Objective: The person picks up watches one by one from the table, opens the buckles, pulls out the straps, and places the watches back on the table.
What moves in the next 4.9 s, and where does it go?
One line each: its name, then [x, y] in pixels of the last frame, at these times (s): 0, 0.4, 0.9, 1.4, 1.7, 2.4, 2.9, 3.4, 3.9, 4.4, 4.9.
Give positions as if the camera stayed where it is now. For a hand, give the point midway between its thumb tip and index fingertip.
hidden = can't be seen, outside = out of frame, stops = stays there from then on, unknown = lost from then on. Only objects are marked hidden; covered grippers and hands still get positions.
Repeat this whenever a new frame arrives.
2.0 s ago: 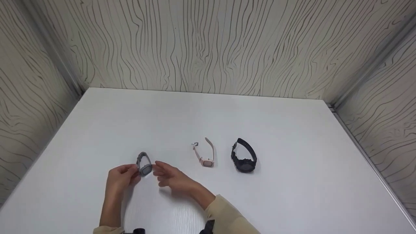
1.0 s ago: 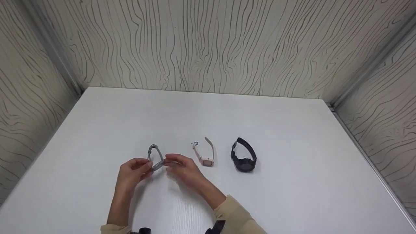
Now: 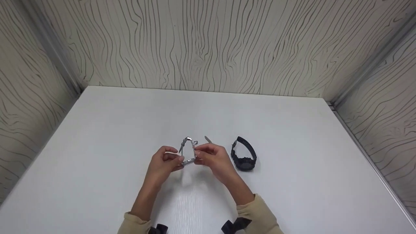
blue-grey wristwatch: [188, 155] [204, 154] [212, 155] [214, 156] [215, 157] [216, 153] stops
left hand: [186, 160] [203, 159] [212, 160] [214, 159] [215, 159] [219, 156] stops
right hand: [200, 157] [214, 156] [222, 156] [223, 158] [223, 157] [225, 153] [225, 152] [224, 153] stops

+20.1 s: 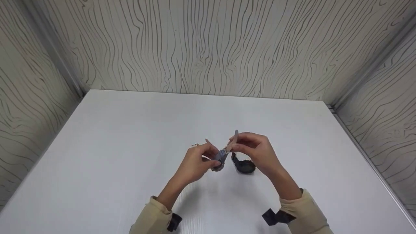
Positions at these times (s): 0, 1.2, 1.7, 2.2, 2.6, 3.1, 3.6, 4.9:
blue-grey wristwatch: [222, 156] [222, 155] [222, 153] [221, 151] [219, 153] [210, 157] [197, 158] [179, 165]
left hand: [225, 164] [225, 157] [223, 153] [217, 147] [215, 147] [208, 152] [193, 154] [177, 161]
right hand: [235, 150] [231, 159] [232, 157] [234, 154] [232, 152] [224, 156] [212, 158] [194, 168]

